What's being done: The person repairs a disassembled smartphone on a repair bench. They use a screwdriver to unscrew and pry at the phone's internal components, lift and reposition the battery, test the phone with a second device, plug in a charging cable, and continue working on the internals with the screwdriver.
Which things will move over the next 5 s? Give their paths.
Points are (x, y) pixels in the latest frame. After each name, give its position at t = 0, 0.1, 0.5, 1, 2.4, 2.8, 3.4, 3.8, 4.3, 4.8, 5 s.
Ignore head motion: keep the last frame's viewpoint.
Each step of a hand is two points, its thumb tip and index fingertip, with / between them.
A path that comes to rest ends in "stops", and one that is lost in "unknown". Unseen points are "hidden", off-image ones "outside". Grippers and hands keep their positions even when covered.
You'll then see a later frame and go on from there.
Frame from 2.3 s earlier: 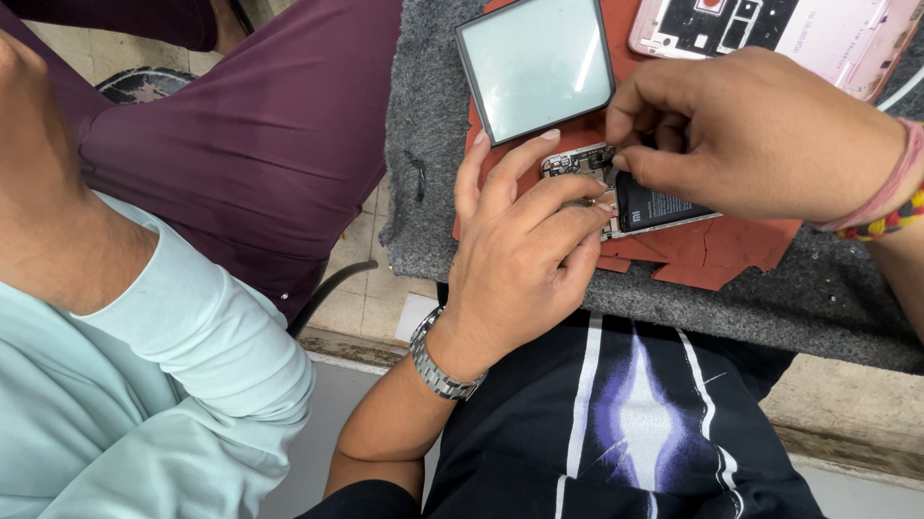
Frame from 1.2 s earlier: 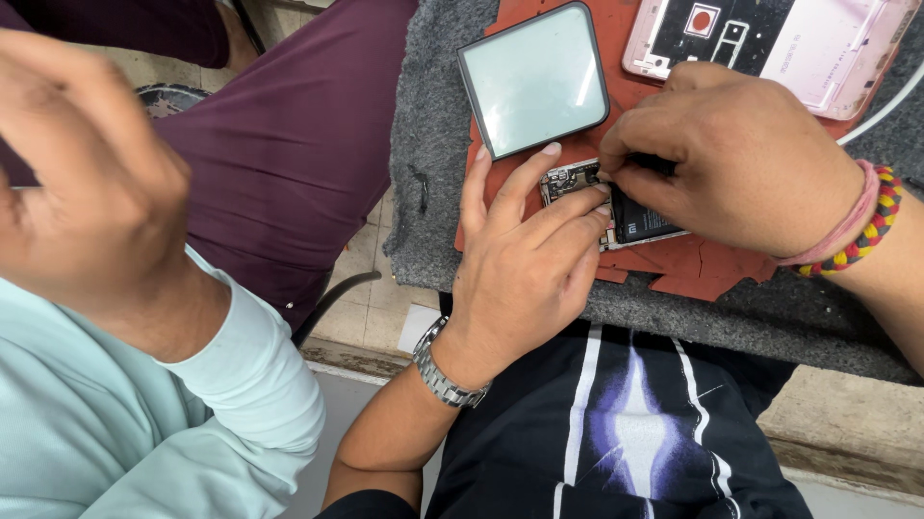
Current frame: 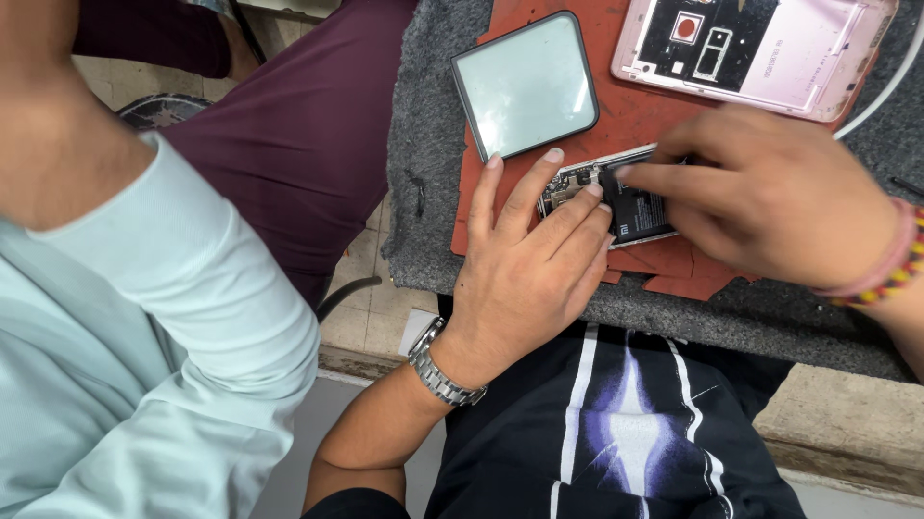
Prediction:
gray screwdriver with pink cap: hidden hidden (880, 212) (903, 210) (903, 59) (889, 61) (755, 114) (798, 108) (834, 84) (825, 81) (825, 96)
left hand: (606, 242)/(603, 211) (607, 243)/(606, 210) (611, 241)/(611, 207) stops
right hand: (685, 201)/(646, 176) (734, 212)/(696, 182) (841, 260)/(872, 227) (869, 180)/(886, 143) (860, 61)/(865, 64) (863, 60)/(873, 49) (738, 128)/(756, 95) (741, 100)/(749, 81) (821, 74)/(821, 72) (816, 61)/(811, 64) (861, 83)/(837, 90)

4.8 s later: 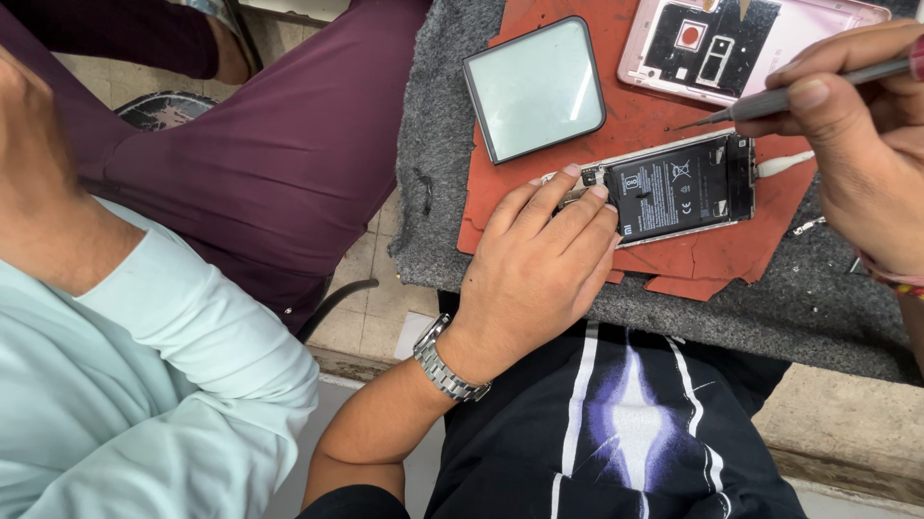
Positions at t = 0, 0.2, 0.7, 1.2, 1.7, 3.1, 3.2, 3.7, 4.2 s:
gray screwdriver with pink cap: (808, 94) (809, 109) (885, 146) outside outside (839, 188) (792, 153) (714, 139) (663, 163)
left hand: (612, 244)/(610, 212) (610, 244)/(608, 212) (608, 241)/(608, 209) (611, 238)/(613, 209) (618, 233)/(620, 206) (646, 229)/(646, 200) stops
right hand: (800, 74)/(796, 78) (843, 97)/(821, 103) unknown

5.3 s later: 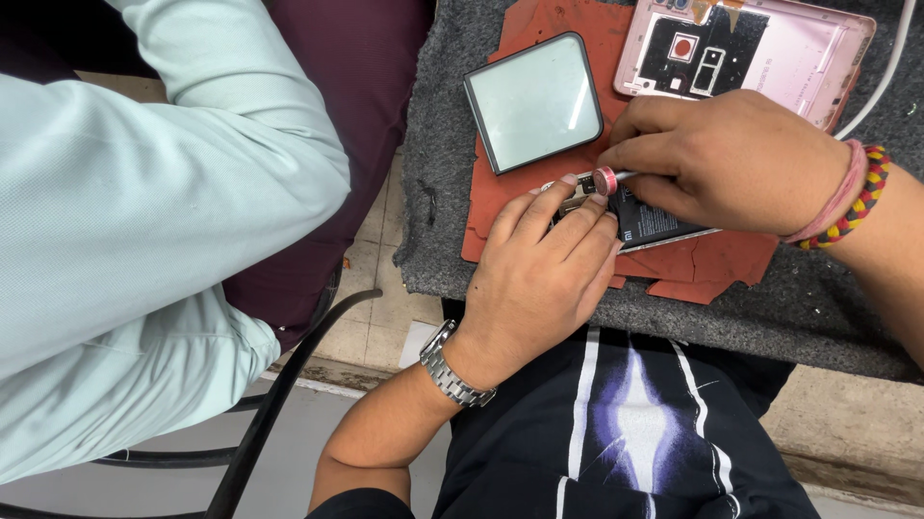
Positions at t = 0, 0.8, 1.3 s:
gray screwdriver with pink cap: (624, 176) (689, 123) (686, 126)
right hand: (634, 187)/(613, 162) (692, 114)/(674, 111) (692, 115)/(676, 112)

